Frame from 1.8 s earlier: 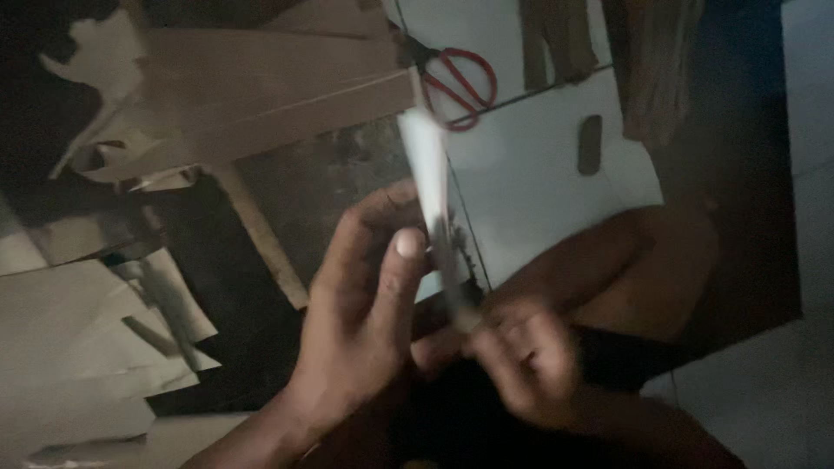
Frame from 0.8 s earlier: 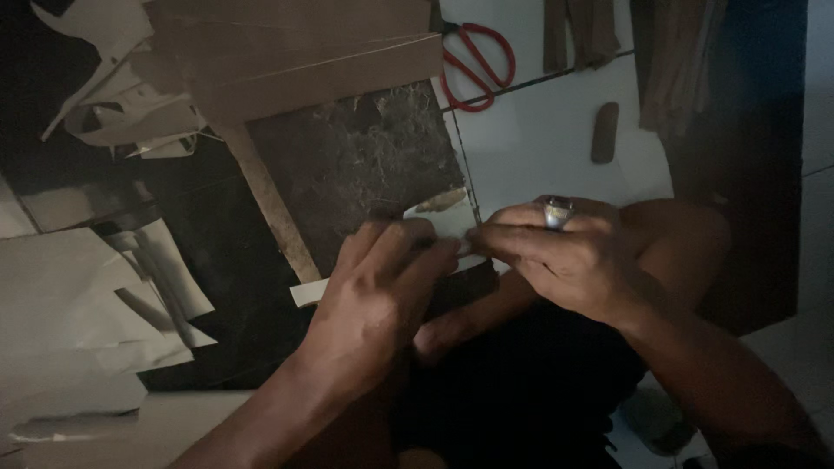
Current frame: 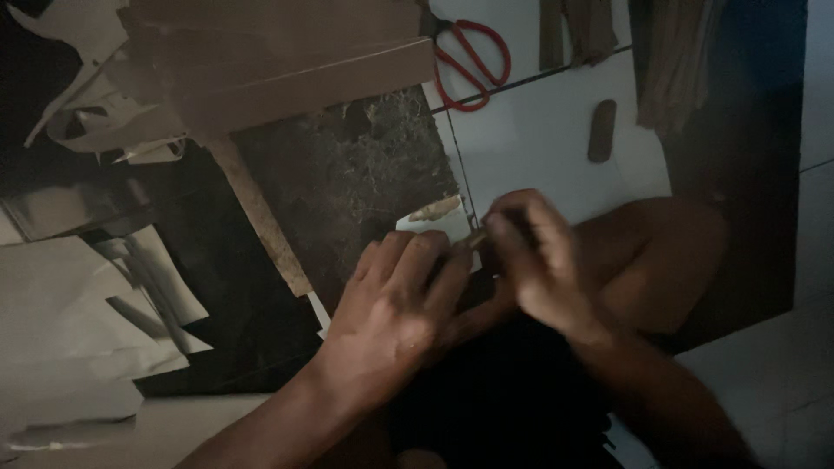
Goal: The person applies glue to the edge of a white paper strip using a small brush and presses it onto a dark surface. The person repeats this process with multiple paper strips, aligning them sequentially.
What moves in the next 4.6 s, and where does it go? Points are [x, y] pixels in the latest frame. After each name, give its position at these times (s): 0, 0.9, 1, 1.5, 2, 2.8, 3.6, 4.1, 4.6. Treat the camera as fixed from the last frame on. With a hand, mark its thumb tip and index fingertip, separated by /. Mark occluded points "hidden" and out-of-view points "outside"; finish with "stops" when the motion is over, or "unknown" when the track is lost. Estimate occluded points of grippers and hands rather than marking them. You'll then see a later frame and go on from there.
brown and white paper strip: [469, 242] [468, 248] [468, 249] [472, 250] [474, 246] [474, 239] [470, 235] [486, 213] outside
left hand: [461, 297]/[461, 257] [449, 300]/[447, 269] [447, 297]/[450, 267] [444, 296]/[453, 267] [447, 297]/[455, 265] [446, 295]/[458, 265] [448, 295]/[461, 270] [454, 295]/[472, 252] [352, 175]/[365, 87]
right hand: [495, 220]/[489, 222] [485, 211]/[480, 227] [485, 210]/[477, 224] [484, 201]/[477, 216] [476, 188]/[476, 207] [468, 183]/[468, 203] [462, 173]/[465, 193] [505, 157]/[498, 171] [624, 33]/[631, 21]

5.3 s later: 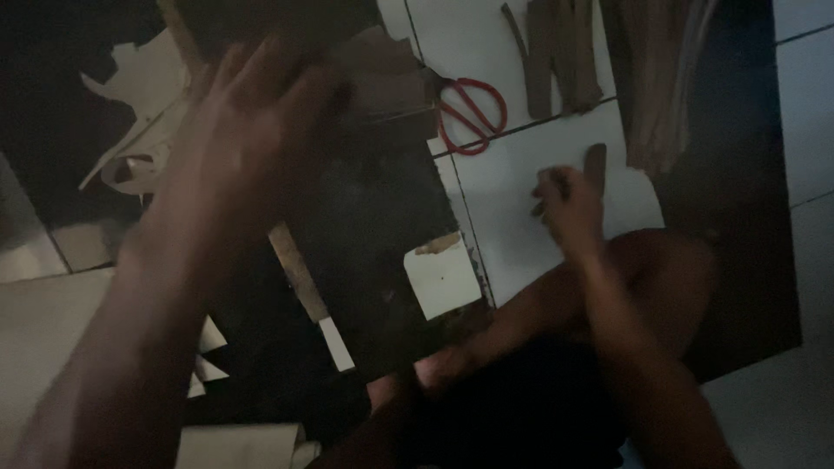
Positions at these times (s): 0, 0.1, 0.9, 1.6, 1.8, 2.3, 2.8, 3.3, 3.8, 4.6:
brown and white paper strip: hidden hidden [358, 288] [431, 279] [435, 284] [451, 277] [445, 281] [456, 281] [459, 275] [465, 268]
left hand: [330, 125]/[334, 80] [334, 99]/[344, 52] [391, 323]/[400, 286] [398, 315]/[418, 270] [406, 321]/[423, 289] [432, 315]/[442, 277] [442, 336]/[431, 301] [431, 336]/[434, 304] [425, 334]/[434, 309] [439, 323]/[446, 302]
right hand: [541, 178]/[539, 177] [528, 198]/[526, 194] [493, 237]/[487, 221] [469, 270]/[448, 260] [465, 279]/[452, 270] [461, 252]/[455, 259] [464, 250]/[458, 269] [468, 242]/[465, 258] [468, 222]/[465, 239] [476, 208]/[474, 228]

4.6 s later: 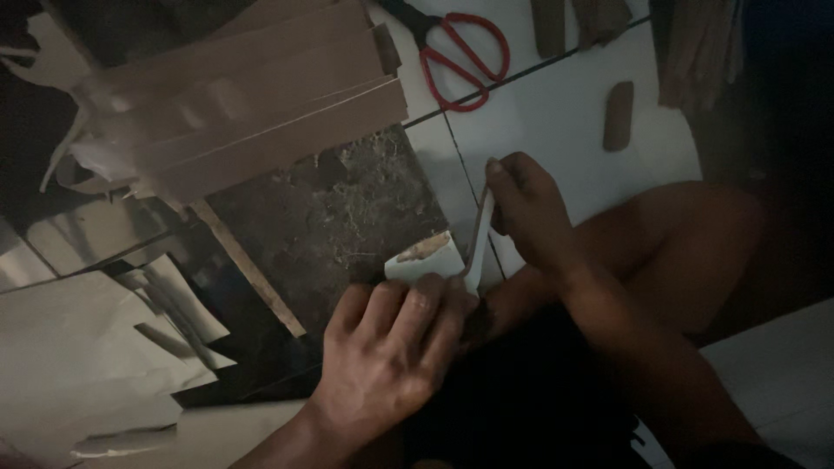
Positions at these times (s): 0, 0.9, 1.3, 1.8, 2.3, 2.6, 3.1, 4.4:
brown and white paper strip: hidden [447, 232] [424, 272] [426, 278] [439, 291] [441, 291] [464, 262] [458, 271]
left hand: [448, 314]/[457, 291] [422, 280]/[419, 222] [390, 334]/[406, 270] [413, 308]/[423, 276] [402, 321]/[430, 294] [407, 340]/[432, 296] [431, 319]/[451, 278] [428, 340]/[440, 299]
right hand: [492, 163]/[490, 185] [460, 374]/[458, 358] [476, 277]/[457, 250] [483, 273]/[460, 253] [476, 272]/[465, 273] [466, 286]/[461, 272] [482, 241]/[475, 249] [481, 228]/[476, 243]

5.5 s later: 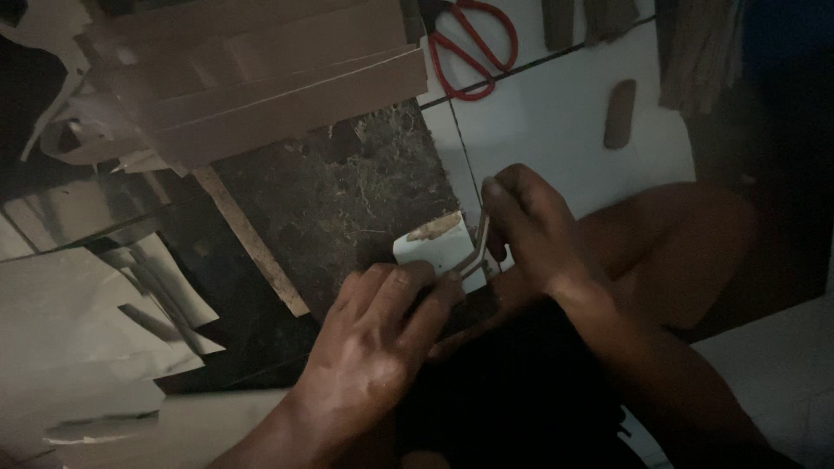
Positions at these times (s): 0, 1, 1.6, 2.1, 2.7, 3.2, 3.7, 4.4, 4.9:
brown and white paper strip: [477, 248] [479, 233] [483, 224] [565, 132] outside hidden hidden hidden hidden
brown and white paper strip: hidden hidden hidden hidden hidden [395, 198] [441, 249] [446, 266] [465, 256]
left hand: [430, 320]/[448, 286] [444, 322]/[455, 284] [452, 316]/[463, 278] [425, 332]/[467, 270] [255, 126]/[256, 36] [331, 272]/[371, 213] [407, 301]/[426, 237] [404, 313]/[432, 272] [459, 324]/[449, 275]
right hand: [488, 186]/[484, 203] [485, 167]/[484, 187] [491, 162]/[489, 184] [644, 106]/[644, 109] [604, 15]/outside [564, 130]/[557, 124] [482, 249]/[462, 216] [490, 263]/[470, 251] [478, 224]/[473, 233]

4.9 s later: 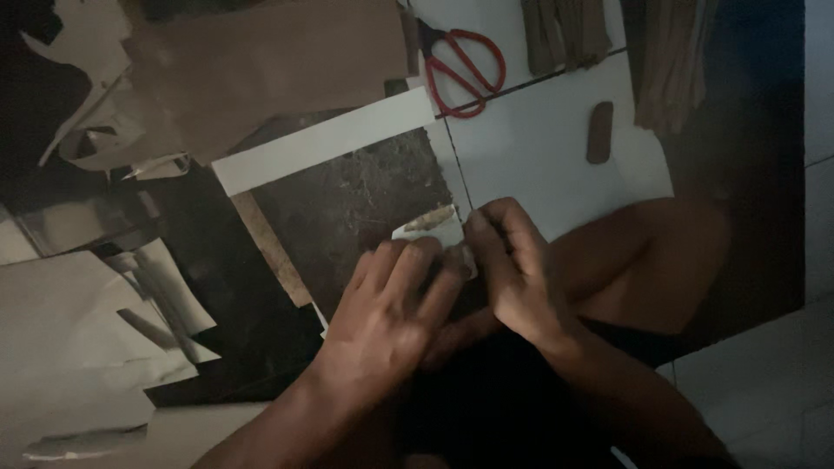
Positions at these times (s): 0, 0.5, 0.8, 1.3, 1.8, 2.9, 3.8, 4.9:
brown and white paper strip: [467, 253] [464, 245] [476, 237] [478, 225] [487, 212] hidden hidden hidden
brown and white paper strip: hidden hidden hidden hidden hidden [430, 256] [447, 271] [464, 261]
left hand: [462, 316]/[452, 268] [458, 314]/[454, 270] [464, 318]/[454, 272] [460, 314]/[453, 271] [469, 315]/[468, 261] [395, 313]/[421, 249] [408, 309]/[434, 273] [451, 320]/[445, 277]
right hand: [477, 225]/[472, 234] [483, 211]/[477, 227] [488, 188]/[482, 205] [493, 173]/[489, 192] [508, 162]/[504, 183] [467, 262]/[456, 238] [465, 266]/[461, 256] [476, 224]/[472, 244]

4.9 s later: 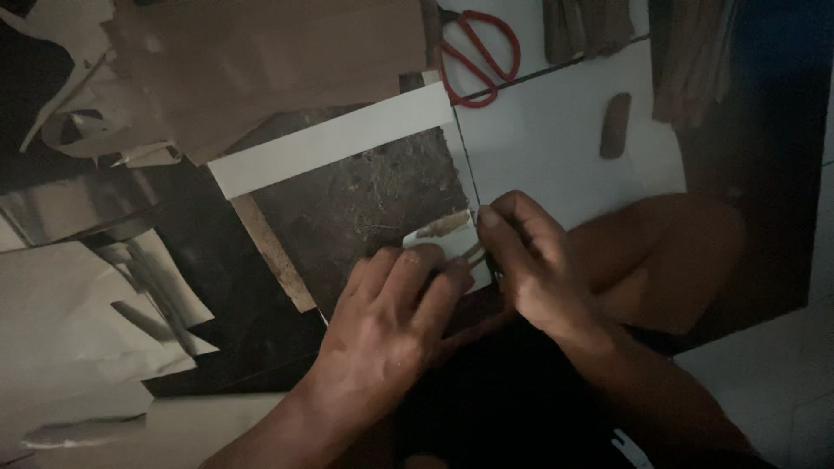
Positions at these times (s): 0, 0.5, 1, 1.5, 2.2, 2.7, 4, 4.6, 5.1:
brown and white paper strip: [473, 254] [477, 251] [477, 246] [476, 238] [474, 231] [477, 219] [554, 292] [555, 232] outside
brown and white paper strip: [332, 139] [332, 139] [332, 139] [332, 139] [332, 139] [332, 139] [332, 139] [332, 139] [358, 98]
left hand: [458, 315]/[454, 271] [444, 303]/[451, 277] [455, 306]/[455, 273] [471, 317]/[451, 279] [442, 302]/[453, 275] [481, 323]/[471, 274] [509, 346]/[528, 286] [477, 296]/[487, 243] [351, 192]/[357, 124]
right hand: [487, 216]/[482, 236] [482, 207]/[479, 226] [480, 193]/[481, 211] [473, 184]/[474, 202] [467, 168]/[469, 184] [478, 153]/[478, 172] [600, 271]/[608, 249] [626, 196]/[622, 169] [591, 5]/outside

